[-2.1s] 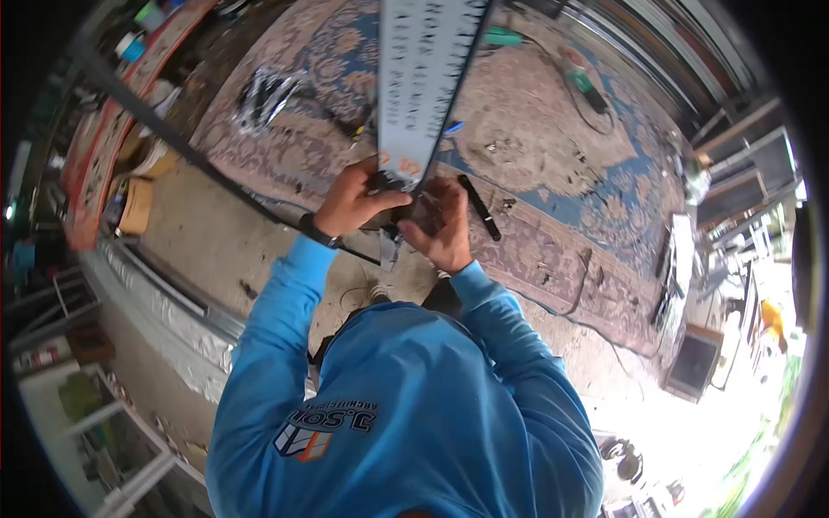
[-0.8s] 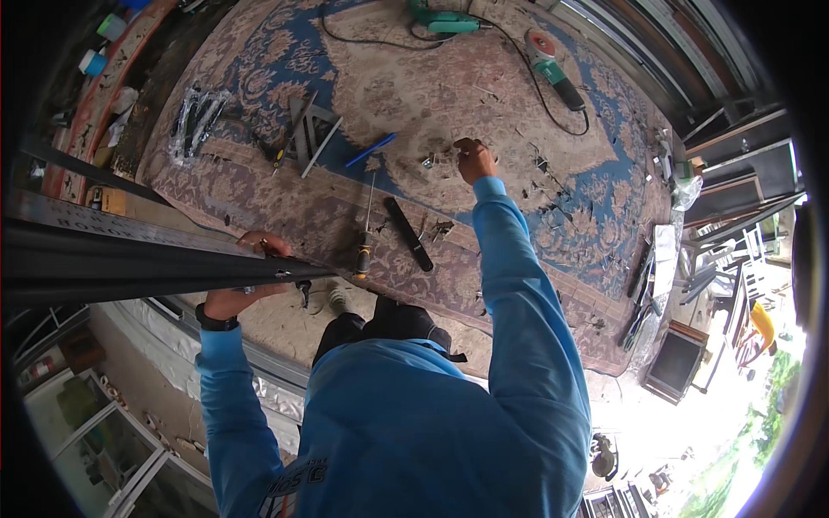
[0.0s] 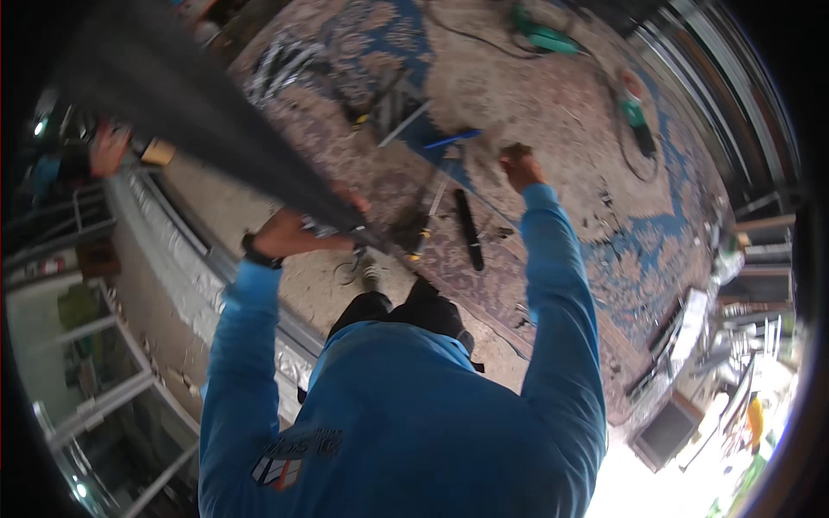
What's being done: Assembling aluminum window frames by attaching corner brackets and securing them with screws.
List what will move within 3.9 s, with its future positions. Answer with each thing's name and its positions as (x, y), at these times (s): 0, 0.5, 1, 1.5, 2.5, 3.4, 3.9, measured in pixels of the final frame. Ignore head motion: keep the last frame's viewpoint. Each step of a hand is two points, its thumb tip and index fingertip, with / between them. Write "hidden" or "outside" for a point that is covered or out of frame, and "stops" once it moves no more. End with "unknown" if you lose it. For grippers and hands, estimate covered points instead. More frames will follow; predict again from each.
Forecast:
black aluminum window frame with printed white film: (304, 194) (333, 207) (336, 206) (336, 206) (340, 204) (336, 209) (321, 202)
long black window latch handle: (468, 229) (468, 229) (468, 229) (468, 229) (468, 229) (468, 229) (473, 207)
left hand: (347, 250)/(355, 205) (317, 238)/(309, 198) (383, 304)/(387, 291) (397, 299)/(397, 287) (345, 227)/(339, 191) (345, 232)/(350, 191) (346, 233)/(356, 213)
right hand: (504, 162)/(503, 158) (513, 204)/(513, 195) (400, 297)/(402, 276) (420, 288)/(419, 274) (397, 206)/(385, 200) (375, 200)/(370, 215) (461, 207)/(463, 200)

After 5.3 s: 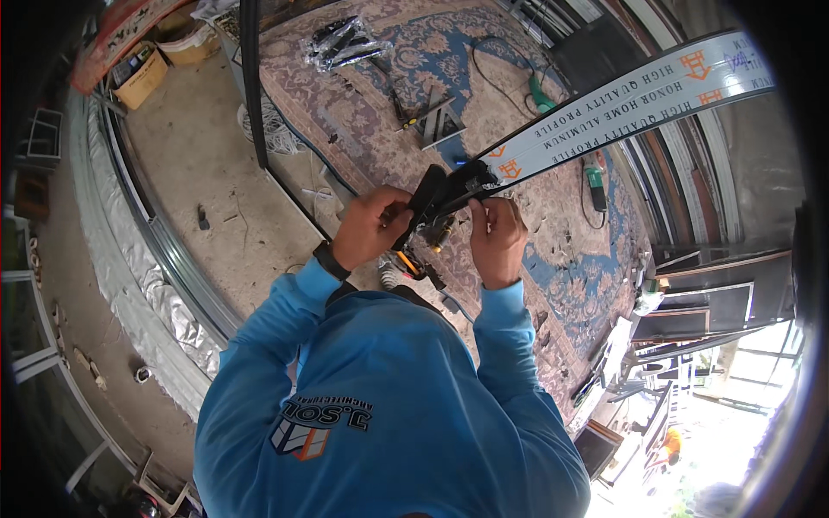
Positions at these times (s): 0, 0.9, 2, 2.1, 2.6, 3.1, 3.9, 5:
black aluminum window frame with printed white film: (492, 172) (485, 167) (448, 185) (445, 183) (443, 189) (454, 190) (450, 188) (474, 182)
long black window latch handle: (421, 201) (444, 193) hidden hidden hidden hidden hidden hidden
small silver screw: hidden hidden hidden hidden hidden (470, 171) (469, 178) (429, 213)
left hand: (408, 216)/(409, 202) (439, 203)/(435, 194) (430, 214)/(439, 203) (440, 218)/(440, 203) (450, 197)/(443, 197) (448, 202)/(441, 193) (453, 201)/(441, 195) (434, 219)/(423, 202)
right hand: (476, 205)/(488, 209) (483, 210)/(490, 211) (458, 301)/(458, 291) (464, 303)/(463, 286) (482, 195)/(475, 194) (475, 174)/(468, 168) (474, 182)/(473, 173) (433, 218)/(431, 209)

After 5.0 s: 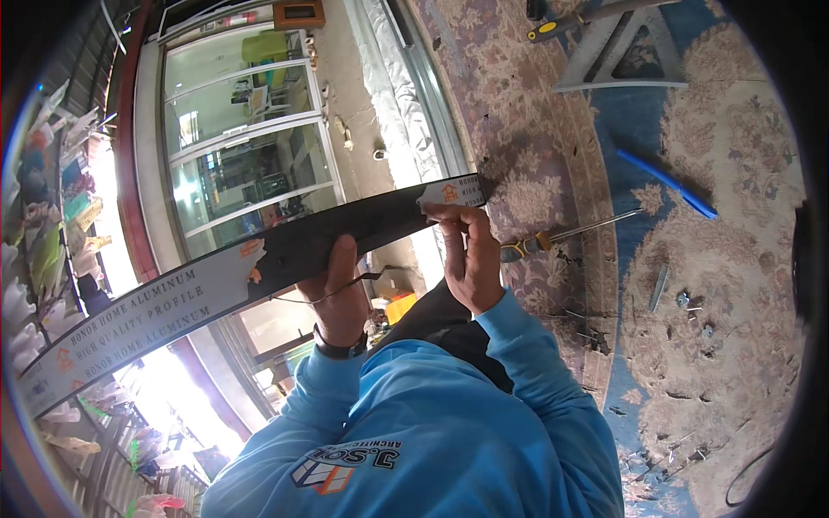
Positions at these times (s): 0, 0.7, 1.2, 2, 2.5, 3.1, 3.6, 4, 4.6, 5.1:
black aluminum window frame with printed white film: (266, 263) (284, 253) (318, 222) (338, 212) (347, 210) (321, 225) (284, 253) (298, 244) (304, 239) (309, 243)
long black window latch handle: hidden hidden hidden hidden hidden (346, 233) (326, 244) (331, 237) (336, 233) (341, 236)
small silver screw: (430, 219) (326, 253) (303, 240) (311, 235) (314, 248) hidden hidden hidden hidden hidden
left hand: (343, 244)/(316, 225) (364, 240)/(343, 226) (377, 236)/(357, 218) (377, 233)/(358, 206) (382, 230)/(359, 205) (354, 242)/(347, 239) (347, 251)/(336, 246) (351, 253)/(343, 243) (358, 247)/(344, 245) (365, 260)/(341, 241)
right hand: (444, 226)/(444, 213) (353, 256)/(349, 244) (316, 248)/(317, 236) (321, 241)/(316, 232) (325, 261)/(317, 244) (340, 271)/(336, 250) (330, 276)/(338, 268) (343, 270)/(354, 259) (343, 273)/(345, 253) (340, 276)/(336, 257)

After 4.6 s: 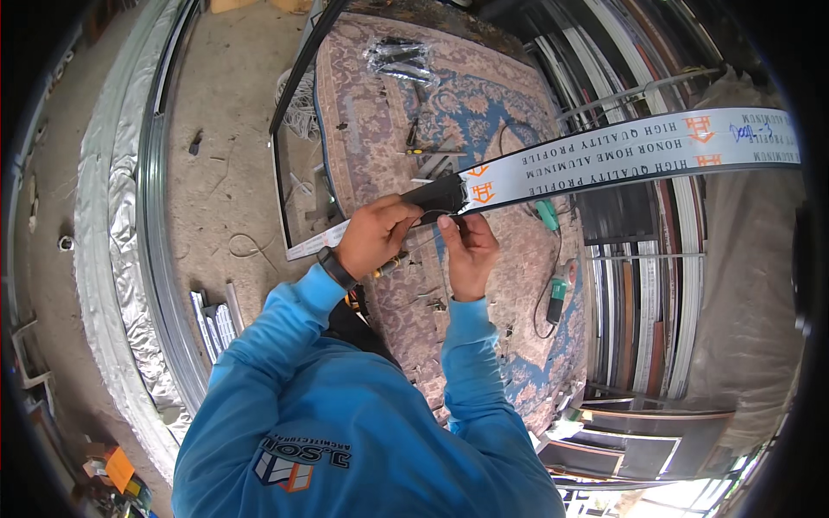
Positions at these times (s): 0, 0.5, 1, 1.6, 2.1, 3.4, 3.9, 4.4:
black aluminum window frame with printed white film: (469, 189) (467, 192) (461, 193) (457, 198) (452, 200) (396, 198) stops
long screwdriver with yellow and black handle: (391, 264) (391, 264) (391, 264) (391, 264) hidden (430, 267) (496, 231) (487, 226)
left hand: (411, 221)/(418, 214) (421, 228)/(420, 210) (406, 223)/(411, 216) (402, 225)/(410, 219) (422, 239)/(419, 218) (407, 225)/(397, 196) (410, 223)/(403, 202) (412, 222)/(403, 204)
right hand: (445, 223)/(453, 209) (445, 224)/(454, 208) (441, 223)/(452, 206) (439, 228)/(449, 210) (436, 230)/(449, 214) (423, 276)/(424, 263) (497, 237)/(496, 221) (488, 234)/(487, 217)

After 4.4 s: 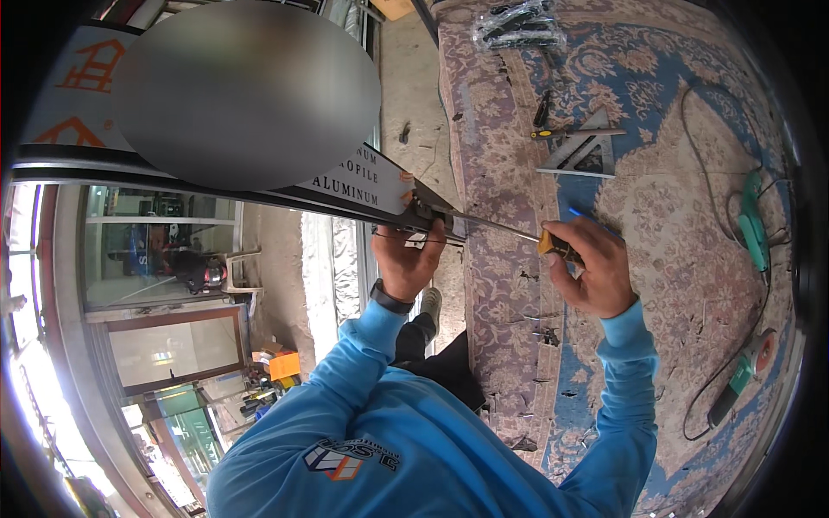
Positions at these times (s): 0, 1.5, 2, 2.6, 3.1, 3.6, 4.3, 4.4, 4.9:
black aluminum window frame with printed white film: (403, 201) (408, 203) (414, 195) (421, 188) (428, 186) (423, 194) (410, 196) (409, 196) (359, 184)
long screwdriver with yellow and black handle: (548, 242) (555, 189) (555, 202) (554, 206) (537, 186) (553, 176) (557, 205) (556, 204) (512, 194)
left hand: (440, 226)/(420, 206) (443, 221)/(426, 205) (440, 215)/(422, 202) (445, 213)/(415, 209) (447, 214)/(413, 211) (445, 214)/(422, 203) (440, 211)/(419, 197) (439, 211)/(419, 196) (402, 202)/(378, 184)
right hand: (558, 254)/(554, 226) (553, 203)/(565, 183) (557, 222)/(571, 205) (562, 203)/(571, 211) (559, 202)/(569, 171) (561, 191)/(561, 145) (561, 204)/(568, 214) (560, 223)/(557, 212) (520, 212)/(522, 184)

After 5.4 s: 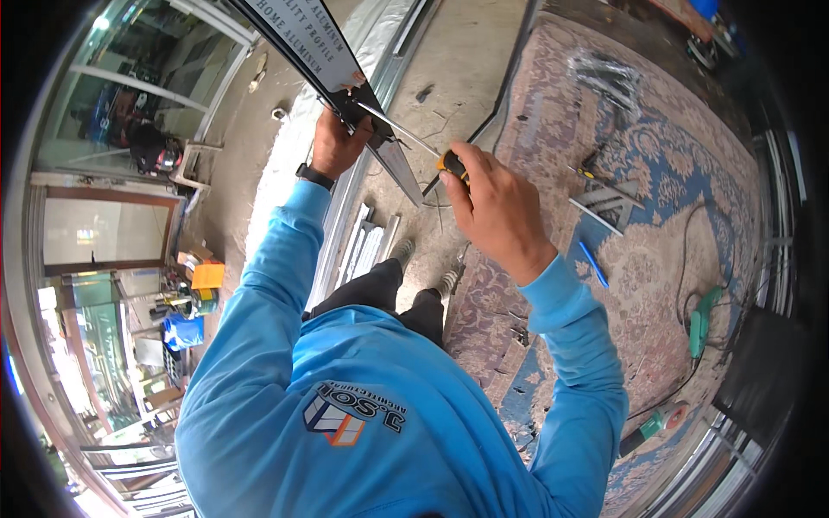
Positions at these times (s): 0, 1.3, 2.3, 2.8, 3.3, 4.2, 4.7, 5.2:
black aluminum window frame with printed white film: (350, 97) (304, 98) (299, 99) (301, 98) (305, 99) (300, 100) (309, 91) (269, 84)
long screwdriver with yellow and black handle: (447, 162) (345, 150) (324, 148) (334, 152) (328, 140) (325, 150) (407, 175) hidden
left hand: (368, 120)/(356, 95) (314, 115)/(306, 102) (311, 116)/(304, 101) (310, 115)/(301, 103) (314, 117)/(304, 103) (311, 115)/(301, 102) (314, 121)/(306, 106) (276, 116)/(268, 85)
right hand: (450, 178)/(457, 156) (345, 152)/(350, 148) (317, 159)/(328, 141) (340, 138)/(339, 151) (327, 142)/(337, 130) (321, 147)/(328, 150) (410, 195)/(421, 178) (489, 277)/(501, 272)

